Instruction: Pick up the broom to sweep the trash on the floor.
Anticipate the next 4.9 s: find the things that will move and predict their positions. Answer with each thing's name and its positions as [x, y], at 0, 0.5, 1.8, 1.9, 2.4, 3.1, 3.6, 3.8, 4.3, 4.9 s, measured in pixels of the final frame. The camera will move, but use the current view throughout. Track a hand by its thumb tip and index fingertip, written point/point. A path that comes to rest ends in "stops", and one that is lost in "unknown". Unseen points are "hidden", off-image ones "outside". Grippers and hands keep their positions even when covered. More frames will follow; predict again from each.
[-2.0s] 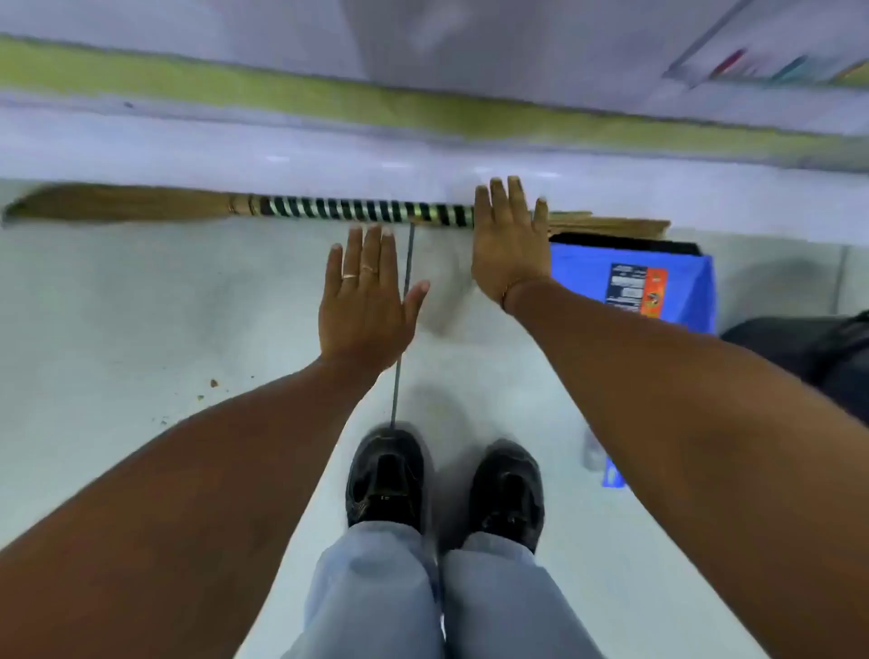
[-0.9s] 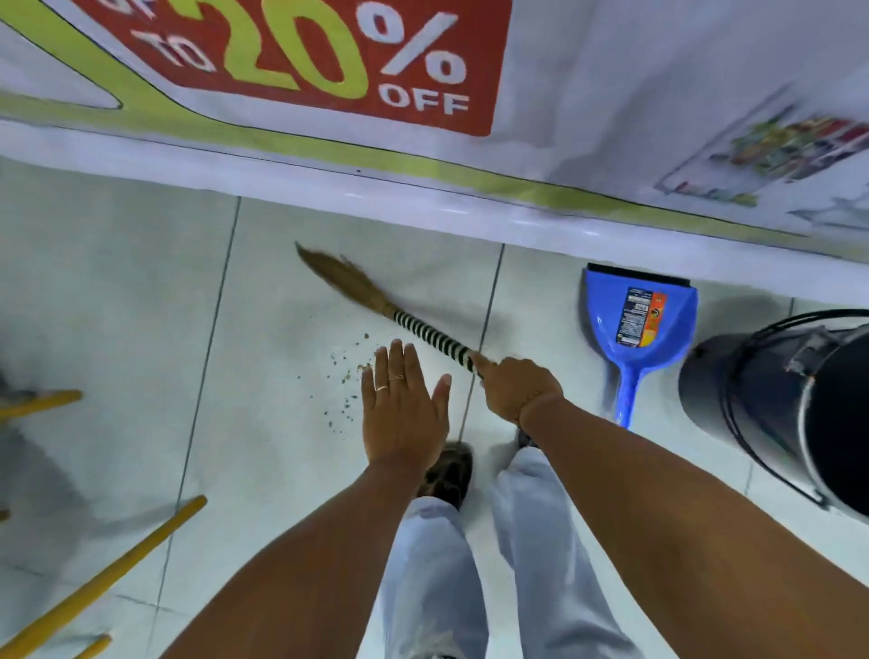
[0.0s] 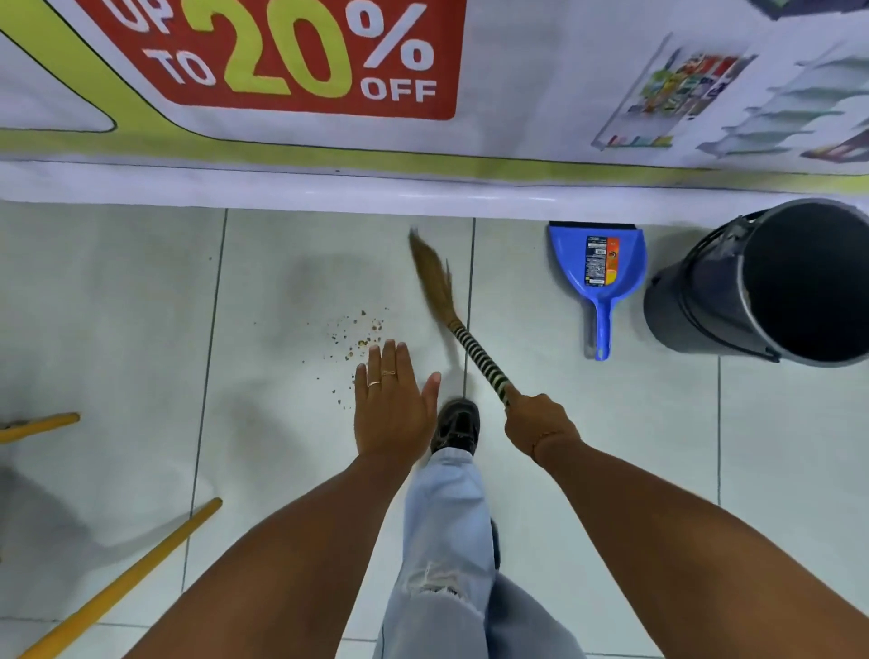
grass broom with striped handle: [482, 360] [429, 470] [267, 503] [263, 500] [262, 469] [389, 498] [391, 448] [354, 468] [232, 456] [261, 469]
brown trash crumbs: [356, 340] [356, 340] [339, 336] [334, 336] stops
left hand: [433, 376]/[397, 358] [391, 532]/[354, 482] [149, 563]/[139, 505] [144, 564]/[134, 507] [110, 578]/[90, 514] [347, 488]/[318, 451] [342, 483]/[307, 448] [317, 473]/[286, 444] [192, 482]/[171, 445] [171, 491]/[159, 451]
right hand: [513, 406]/[509, 388] [464, 532]/[456, 492] [244, 559]/[259, 547] [240, 560]/[261, 540] [233, 557]/[269, 514] [443, 554]/[426, 522] [430, 510]/[416, 473] [419, 546]/[393, 503] [234, 499]/[244, 481] [256, 544]/[268, 510]

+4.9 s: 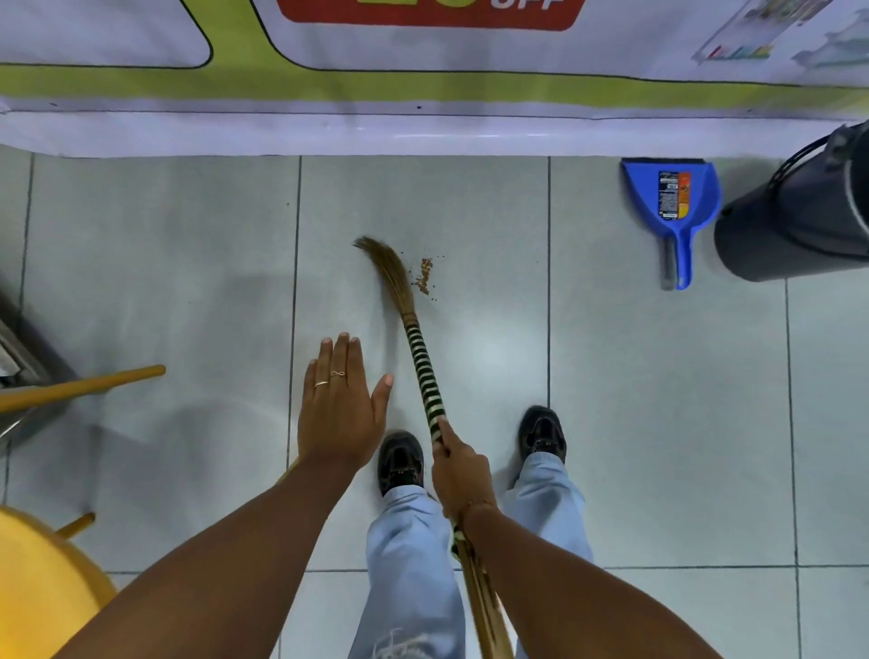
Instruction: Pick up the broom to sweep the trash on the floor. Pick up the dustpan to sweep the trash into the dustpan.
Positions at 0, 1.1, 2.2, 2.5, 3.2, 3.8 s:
grass broom with striped handle: [425, 376] [522, 339] [462, 388] [529, 349] [832, 230] [743, 270]
left hand: [388, 375]/[349, 350] [461, 365]/[415, 358] [420, 368]/[377, 357] [465, 356]/[414, 350] [759, 258]/[716, 238] [690, 260]/[666, 253]
right hand: [443, 439]/[439, 413] [576, 388]/[554, 366] [482, 469]/[471, 443] [560, 438]/[554, 404] [848, 295]/[845, 275] [749, 315]/[751, 310]

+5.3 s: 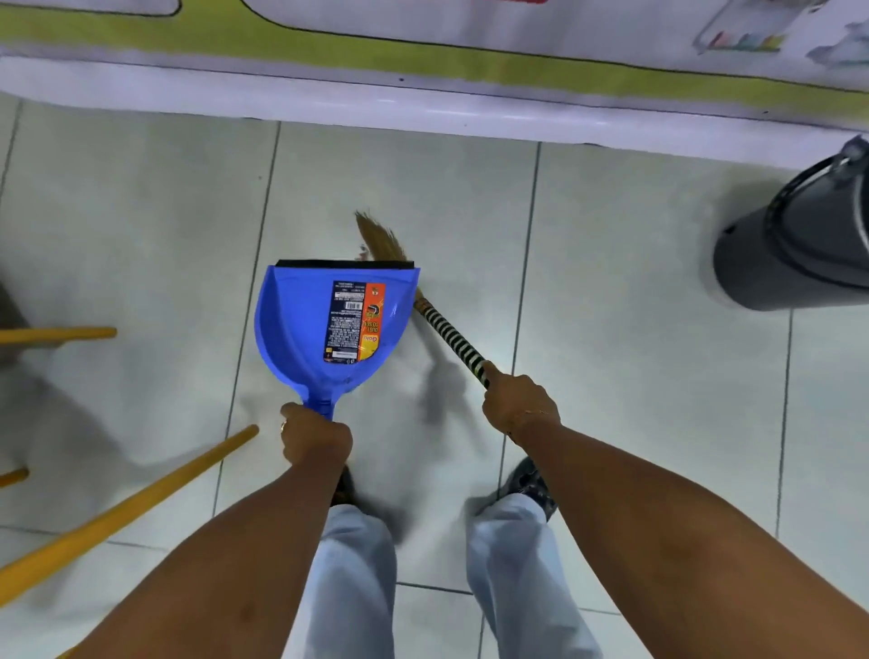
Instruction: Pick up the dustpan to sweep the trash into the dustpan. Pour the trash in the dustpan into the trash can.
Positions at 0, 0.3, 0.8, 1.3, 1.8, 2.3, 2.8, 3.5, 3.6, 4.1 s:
grass broom with striped handle: [458, 344] [437, 341] [425, 306] [412, 302] [439, 309] [440, 353] [436, 364] [400, 359] [407, 349] [530, 276]
blue plastic dustpan: [335, 326] [275, 344] [303, 343] [301, 328] [300, 310] [295, 304] [280, 311] [275, 321] [279, 317] [382, 271]
brown trash crumbs: [364, 253] [364, 253] [364, 253] [364, 253] [364, 253] [333, 315] [330, 333] [326, 333] [333, 321] [443, 267]
left hand: [332, 434]/[304, 416] [253, 459]/[234, 437] [273, 410]/[265, 386] [287, 376]/[263, 363] [256, 366]/[248, 339] [245, 356]/[239, 325] [228, 365]/[224, 335] [242, 387]/[235, 369] [256, 393]/[243, 377] [356, 382]/[337, 358]
right hand: [489, 390]/[481, 360] [455, 408]/[471, 384] [426, 348]/[445, 340] [413, 332]/[429, 319] [452, 342]/[461, 335] [461, 389]/[460, 375] [466, 396]/[463, 381] [415, 402]/[423, 388] [406, 397]/[423, 377] [546, 347]/[560, 303]

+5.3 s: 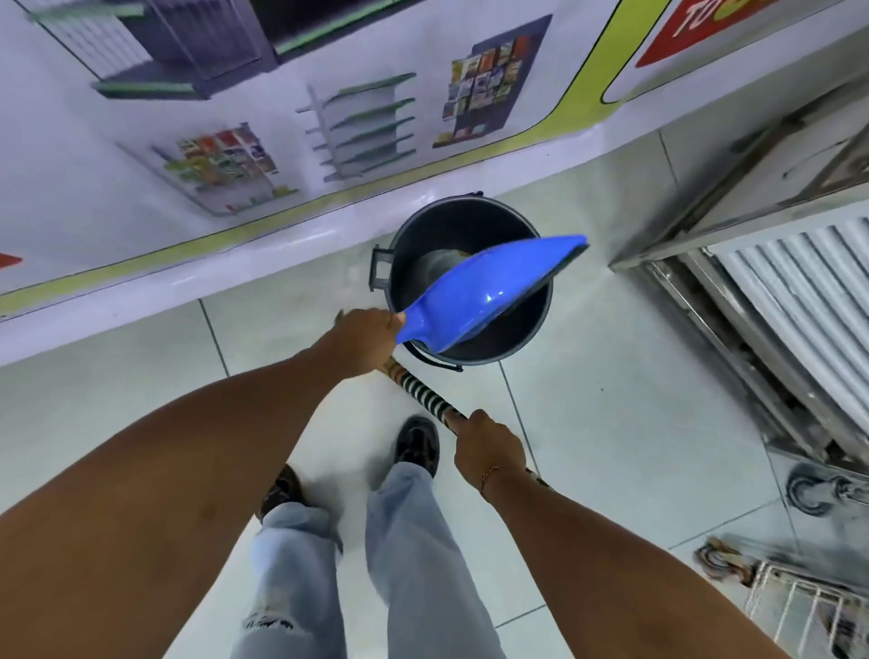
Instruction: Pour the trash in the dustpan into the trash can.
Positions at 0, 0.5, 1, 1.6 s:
grass broom with striped handle: [428, 398] [400, 406] [259, 395] [131, 302]
blue plastic dustpan: [482, 288] [397, 298] [122, 393] [148, 410]
left hand: [377, 319]/[377, 310] [317, 358]/[310, 332] [50, 543]/[43, 515] [139, 502]/[124, 487]
right hand: [465, 432]/[443, 405] [433, 451]/[424, 417] [256, 413]/[255, 389] [156, 291]/[154, 284]

